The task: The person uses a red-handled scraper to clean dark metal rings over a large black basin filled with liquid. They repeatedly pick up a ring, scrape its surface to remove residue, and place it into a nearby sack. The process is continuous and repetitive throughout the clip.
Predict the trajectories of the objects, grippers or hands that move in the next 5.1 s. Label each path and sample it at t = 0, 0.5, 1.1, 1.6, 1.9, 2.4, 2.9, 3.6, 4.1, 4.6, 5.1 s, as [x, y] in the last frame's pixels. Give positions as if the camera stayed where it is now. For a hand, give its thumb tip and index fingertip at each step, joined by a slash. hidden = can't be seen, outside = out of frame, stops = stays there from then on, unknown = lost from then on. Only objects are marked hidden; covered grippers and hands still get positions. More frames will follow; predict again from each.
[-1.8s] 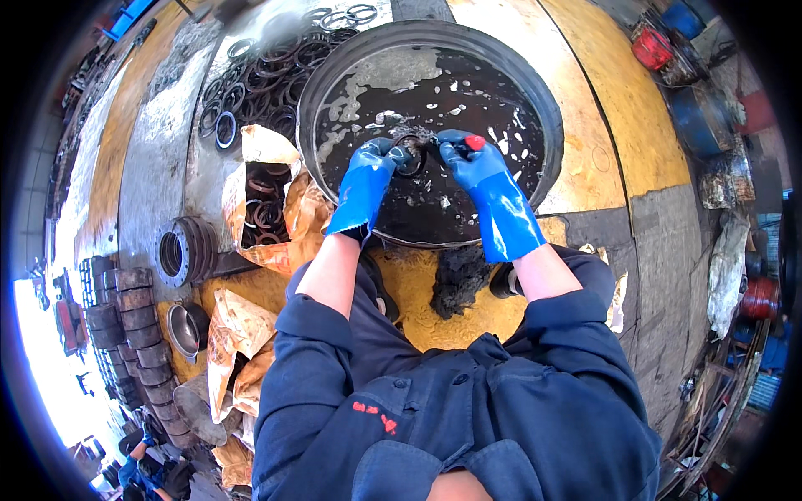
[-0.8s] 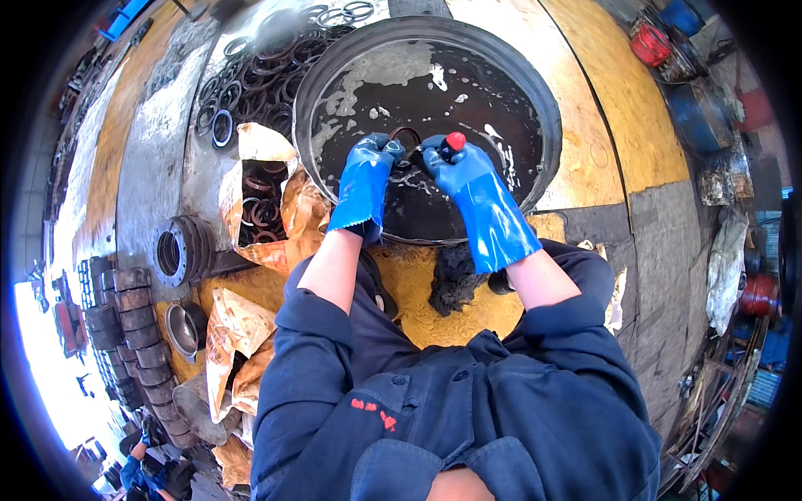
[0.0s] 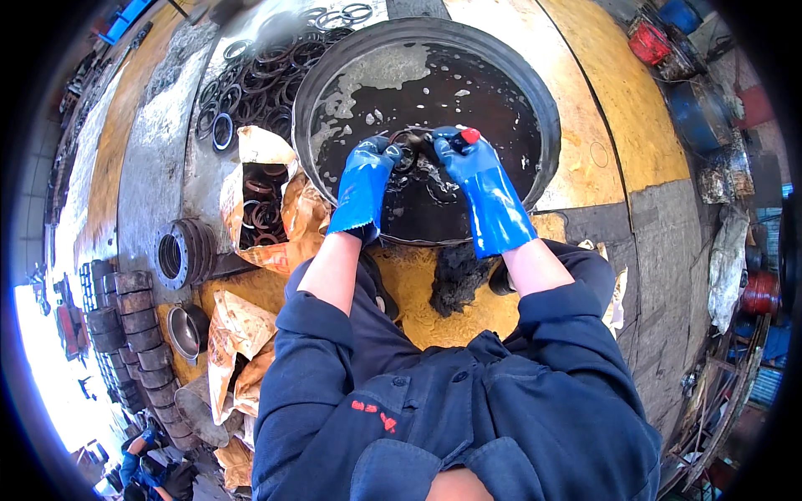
red-tipped cleaning brush: [449, 143] [461, 164] [417, 179] [447, 159] [468, 154] [453, 139] [463, 142] [447, 162] [481, 145] [480, 152] [431, 165]
dark reddish metal ring: [405, 150] [405, 139] [407, 168] [401, 146] [399, 147] [405, 151] [408, 148] [422, 161] [421, 157] [429, 153] [416, 152]
left hand: [399, 149]/[399, 149] [393, 140]/[398, 136] [406, 149]/[414, 153] [384, 150]/[395, 146] [379, 152]/[391, 146] [399, 153]/[399, 149] [404, 146]/[399, 141] [420, 159]/[419, 138] [403, 161]/[402, 149] [407, 156]/[407, 153] [406, 154]/[401, 149]
right hand: [435, 143]/[436, 135] [447, 151]/[447, 156] [437, 181]/[436, 171] [438, 158]/[435, 150] [460, 151]/[459, 147] [448, 137]/[450, 134] [464, 135]/[460, 140] [445, 170]/[448, 160] [473, 136]/[471, 137] [469, 140]/[465, 146] [428, 156]/[423, 143]

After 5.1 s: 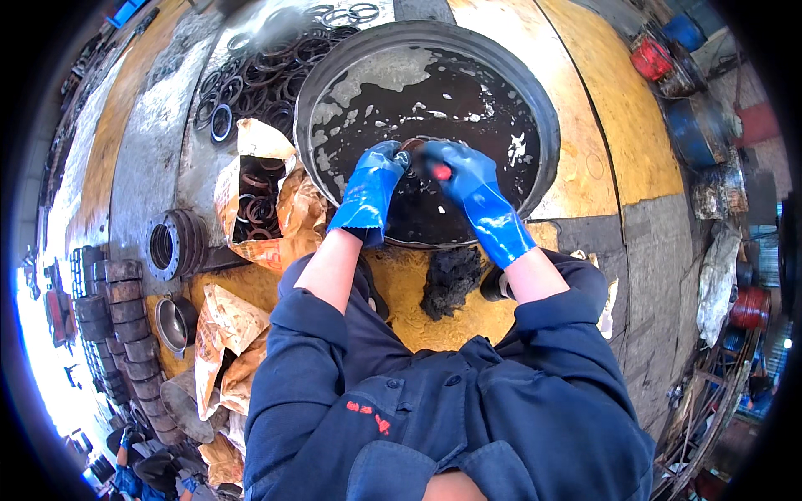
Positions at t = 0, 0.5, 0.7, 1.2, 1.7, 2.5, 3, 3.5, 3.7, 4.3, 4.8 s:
red-tipped cleaning brush: [434, 168] [451, 161] [430, 161] [451, 163] [506, 176] [484, 192] [476, 195] [462, 203] [463, 203] [454, 199] [444, 196]
dark reddish metal ring: [419, 154] [417, 151] [402, 154] [402, 149] [421, 154] [243, 170] hidden hidden hidden hidden hidden
left hand: [409, 155]/[404, 150] [411, 151]/[405, 144] [401, 150]/[398, 150] [384, 150]/[396, 145] [414, 153]/[423, 147] [247, 168]/[239, 166] [363, 139]/[348, 123] [351, 162]/[349, 145] [344, 177]/[341, 170] [410, 212]/[396, 211] [435, 207]/[429, 197]
right hand: [431, 159]/[427, 146] [430, 157]/[432, 161] [432, 162]/[438, 152] [443, 157]/[440, 148] [486, 172]/[485, 161] [472, 190]/[475, 179] [468, 193]/[472, 179] [463, 207]/[468, 186] [466, 208]/[469, 188] [456, 204]/[465, 180] [451, 205]/[460, 182]

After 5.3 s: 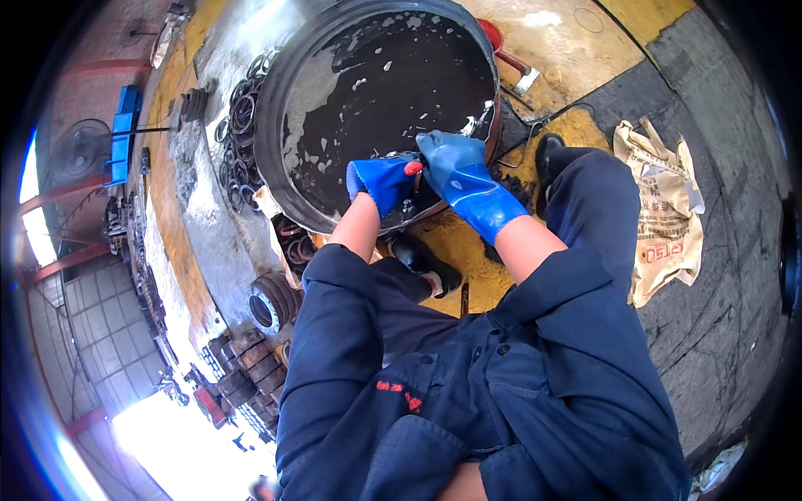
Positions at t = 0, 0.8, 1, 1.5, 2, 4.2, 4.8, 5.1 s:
red-tipped cleaning brush: [419, 165] [428, 158] [439, 147] [374, 152] [367, 149] [379, 133] [415, 134] [392, 137]
dark reddish metal ring: hidden [386, 204] [383, 184] [370, 171] [371, 166] [359, 160] [355, 148] [350, 154]
left hand: [414, 178]/[405, 180] [387, 188]/[381, 189] [376, 186]/[363, 183] [363, 173]/[368, 167] [363, 164]/[367, 159] [350, 163]/[359, 157] [348, 154]/[356, 147] [344, 155]/[356, 150]
right hand: [428, 159]/[423, 135] [432, 158]/[428, 139] [442, 154]/[444, 145] [364, 164]/[362, 152] [365, 153]/[358, 139] [372, 144]/[368, 134] [404, 123]/[407, 132] [378, 141]/[387, 140]

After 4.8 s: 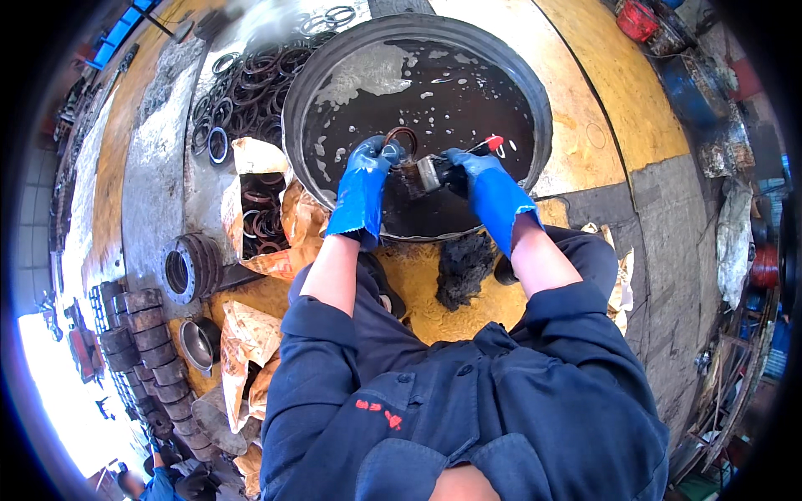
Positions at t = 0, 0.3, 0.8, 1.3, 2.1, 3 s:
red-tipped cleaning brush: [454, 163] [441, 155] [431, 156] [418, 166] [454, 160] [446, 151]
dark reddish metal ring: [400, 145] [396, 148] [398, 153] [398, 160] [422, 145] [409, 150]
right hand: [453, 149]/[446, 157] [431, 151]/[430, 155] [427, 160]/[431, 149] [419, 164]/[408, 150] [436, 154]/[438, 159] [430, 146]/[431, 144]

